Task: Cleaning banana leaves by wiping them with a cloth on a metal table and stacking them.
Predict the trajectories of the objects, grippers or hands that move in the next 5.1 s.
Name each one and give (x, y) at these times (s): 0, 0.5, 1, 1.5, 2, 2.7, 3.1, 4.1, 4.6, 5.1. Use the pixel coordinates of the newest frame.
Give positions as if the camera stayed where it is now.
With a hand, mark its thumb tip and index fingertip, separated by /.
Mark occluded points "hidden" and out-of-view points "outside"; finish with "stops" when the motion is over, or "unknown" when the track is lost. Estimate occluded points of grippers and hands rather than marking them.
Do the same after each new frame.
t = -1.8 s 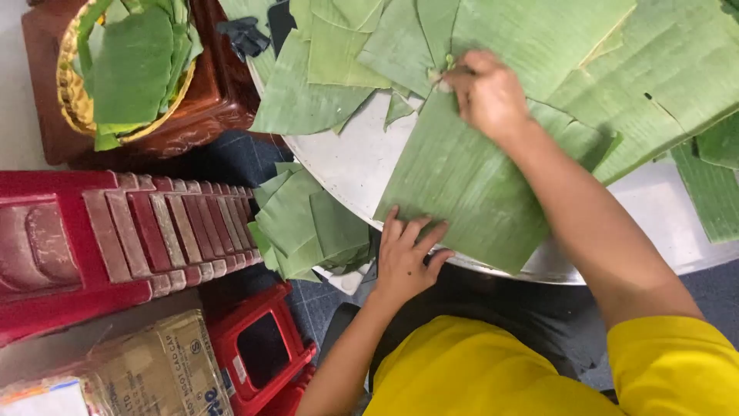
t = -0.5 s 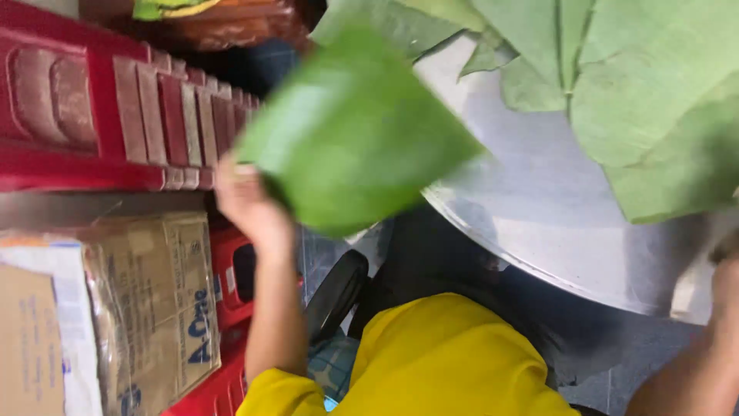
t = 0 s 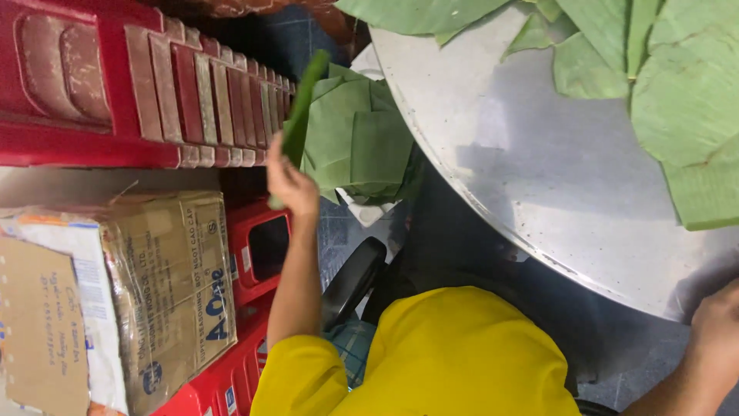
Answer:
grey cloth with green trim: hidden outside outside outside (619, 243) outside (703, 201) (724, 232) (622, 218) (514, 202)
rectangular banana leaf piece: (300, 121) (342, 133) (355, 157) stops
rectangular banana leaf piece: (704, 193) (704, 193) outside (732, 205) (646, 191) (632, 193) (655, 192) (636, 189) (594, 179) (598, 176)
left hand: (283, 154)/(279, 137) (364, 176)/(366, 165) (692, 250)/(724, 218) (578, 220)/(579, 214) (598, 300)/(612, 286) (592, 286)/(607, 282) (617, 298)/(700, 203) (628, 299)/(620, 296) (540, 258)/(539, 177) (529, 247)/(524, 171)

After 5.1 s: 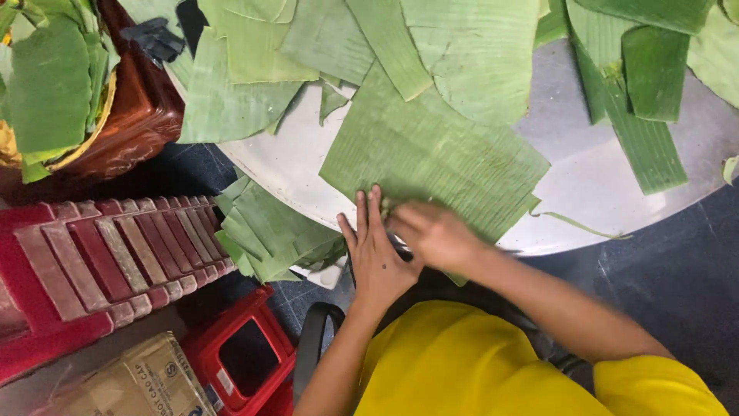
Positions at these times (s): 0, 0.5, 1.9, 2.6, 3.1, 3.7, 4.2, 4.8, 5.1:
grey cloth with green trim: (395, 215) (422, 130) (375, 104) (368, 166) (339, 192) (356, 214) (427, 202) (587, 127) (587, 120)
rectangular banana leaf piece: (433, 168) (431, 170) (441, 171) (447, 174) (451, 176) (448, 178) (459, 186) (483, 179) (460, 142)
left hand: (424, 245)/(374, 192) (435, 253)/(383, 196) (387, 234)/(385, 228) (390, 239)/(389, 238) (367, 224)/(357, 222) (357, 226)/(354, 230) (436, 269)/(441, 259) (422, 238)/(420, 251) (388, 201)/(361, 182)
right hand: (395, 227)/(393, 227) (422, 147)/(421, 142) (374, 122)/(375, 114) (376, 179)/(369, 174) (345, 203)/(341, 201) (378, 223)/(366, 230) (429, 205)/(420, 198) (629, 126)/(625, 116) (615, 129)/(606, 114)

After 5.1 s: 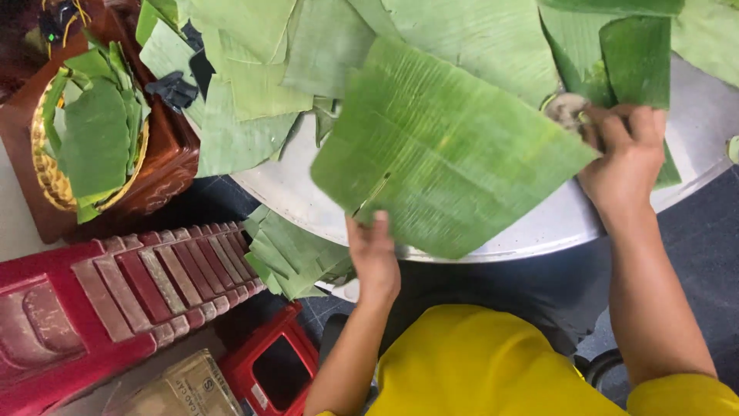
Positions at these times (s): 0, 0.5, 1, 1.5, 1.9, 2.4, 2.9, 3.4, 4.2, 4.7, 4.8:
grey cloth with green trim: (569, 116) (465, 180) (514, 145) (475, 119) (433, 159) (469, 211) (448, 110) (369, 147) (334, 180) (406, 84) (406, 94)
rectangular banana leaf piece: (445, 150) (432, 155) (425, 156) (421, 158) (426, 157) (426, 156) (420, 160) (404, 163) (402, 166) (414, 177) (418, 176)
left hand: (380, 212)/(357, 197) (437, 252)/(434, 242) (438, 243)/(433, 239) (447, 249)/(375, 187) (446, 250)/(377, 187) (412, 224)/(386, 188) (399, 221)/(393, 219) (392, 220)/(390, 219) (392, 220)/(389, 219) (389, 221)/(385, 219) (380, 220)/(368, 203)
right hand: (598, 121)/(587, 108) (454, 190)/(449, 177) (497, 176)/(504, 169) (446, 153)/(453, 145) (413, 190)/(418, 184) (484, 237)/(470, 225) (449, 124)/(452, 119) (365, 152)/(363, 151) (327, 212)/(330, 210) (403, 99)/(405, 95) (395, 120)/(401, 120)

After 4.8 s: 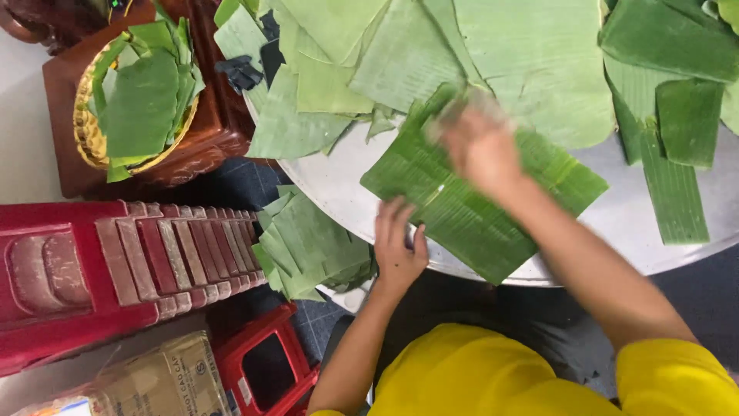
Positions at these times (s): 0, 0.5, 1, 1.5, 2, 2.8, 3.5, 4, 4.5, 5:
grey cloth with green trim: (464, 113) (547, 165) (657, 200) (665, 189) (687, 208) (667, 197) (668, 202) (722, 212) (666, 197) (564, 138)
rectangular banana leaf piece: (483, 185) (469, 183) (483, 188) (339, 206) (254, 254) (309, 246) stops
rounded fan-shaped banana leaf: (533, 64) (533, 64) (533, 64) (533, 64) (533, 64) (522, 141) (512, 190) (497, 84) (492, 156) (469, 156)
left hand: (422, 225)/(414, 207) (434, 223)/(419, 195) (451, 251)/(467, 231) (288, 234)/(300, 236) (255, 280)/(234, 293) (487, 269)/(484, 253) (573, 144)/(595, 113) (431, 141)/(435, 141) (479, 268)/(493, 261) (469, 254)/(474, 243)
right hand: (447, 135)/(452, 137) (532, 193)/(538, 194) (643, 216)/(647, 200) (646, 204)/(656, 187) (569, 175)/(574, 146) (638, 227)/(665, 198) (644, 221)/(667, 199) (706, 222)/(721, 211) (659, 215)/(665, 197) (568, 156)/(562, 149)

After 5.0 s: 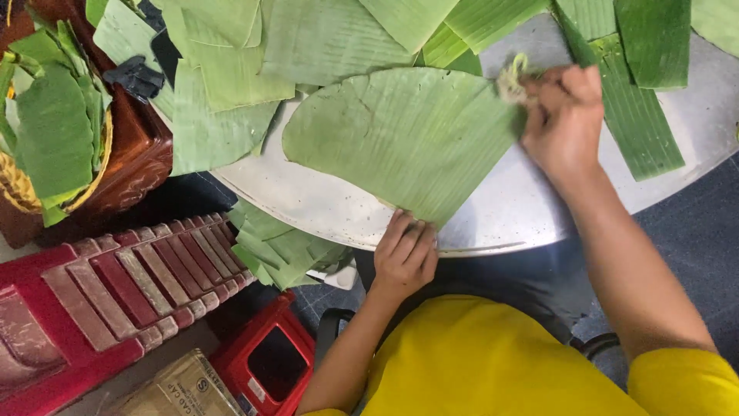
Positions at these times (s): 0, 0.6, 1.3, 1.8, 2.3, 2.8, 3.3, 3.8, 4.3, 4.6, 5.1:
grey cloth with green trim: (518, 83) (466, 135) (597, 128) (560, 92) (499, 109) (404, 166) (440, 128) (443, 108) (396, 148) (395, 118) (355, 198)
rounded fan-shaped banana leaf: (404, 139) (403, 137) (451, 160) (456, 173) (448, 174) (454, 171) (461, 196) (462, 193) (470, 193) (467, 196) (471, 188)
left hand: (433, 237)/(436, 225) (430, 237)/(432, 227) (470, 254)/(464, 239) (444, 246)/(444, 236) (434, 232)/(428, 225) (430, 227)/(419, 227) (411, 224)/(384, 200) (423, 225)/(374, 192) (421, 224)/(366, 199) (424, 226)/(360, 196) (418, 223)/(337, 196)
right hand: (528, 101)/(520, 95) (466, 172)/(466, 172) (598, 135)/(602, 139) (565, 120)/(568, 132) (497, 151)/(502, 154) (423, 174)/(425, 181) (458, 136)/(451, 129) (458, 141)/(454, 140) (417, 171)/(406, 172) (410, 147)/(398, 146) (378, 202)/(371, 203)

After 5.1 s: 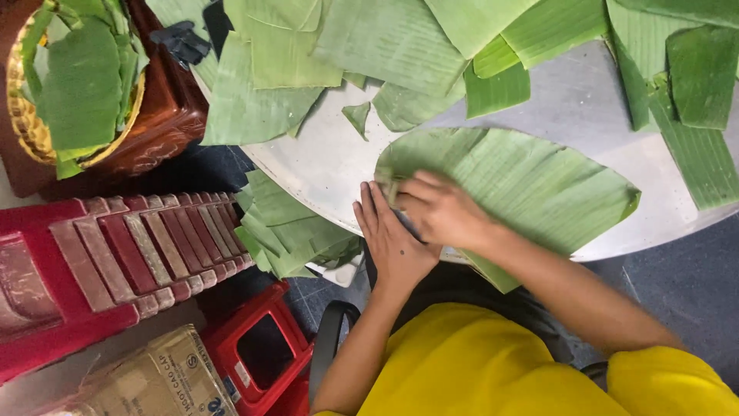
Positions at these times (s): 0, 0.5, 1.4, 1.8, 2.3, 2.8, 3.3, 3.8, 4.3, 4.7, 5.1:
grey cloth with green trim: (395, 188) (461, 179) (582, 130) (514, 159) (428, 223) (530, 206) (516, 160) (501, 166) (455, 172) stops
rounded fan-shaped banana leaf: (506, 196) (504, 203) (508, 208) (505, 206) (508, 202) (502, 202) (500, 180) (504, 182) (498, 180) stops
left hand: (447, 224)/(374, 185) (438, 225)/(402, 178) (478, 252)/(421, 177) (463, 248)/(421, 177) (403, 209)/(404, 173) (410, 217)/(411, 201) (446, 247)/(432, 218) (446, 233)/(450, 240) (440, 237)/(448, 250) (443, 251)/(443, 251) (463, 277)/(473, 277)
right hand: (412, 197)/(405, 197) (475, 194)/(472, 186) (576, 162)/(575, 171) (517, 186)/(521, 178) (447, 241)/(442, 247) (532, 224)/(526, 222) (521, 179)/(514, 170) (497, 192)/(490, 183) (451, 198)/(442, 186) stops

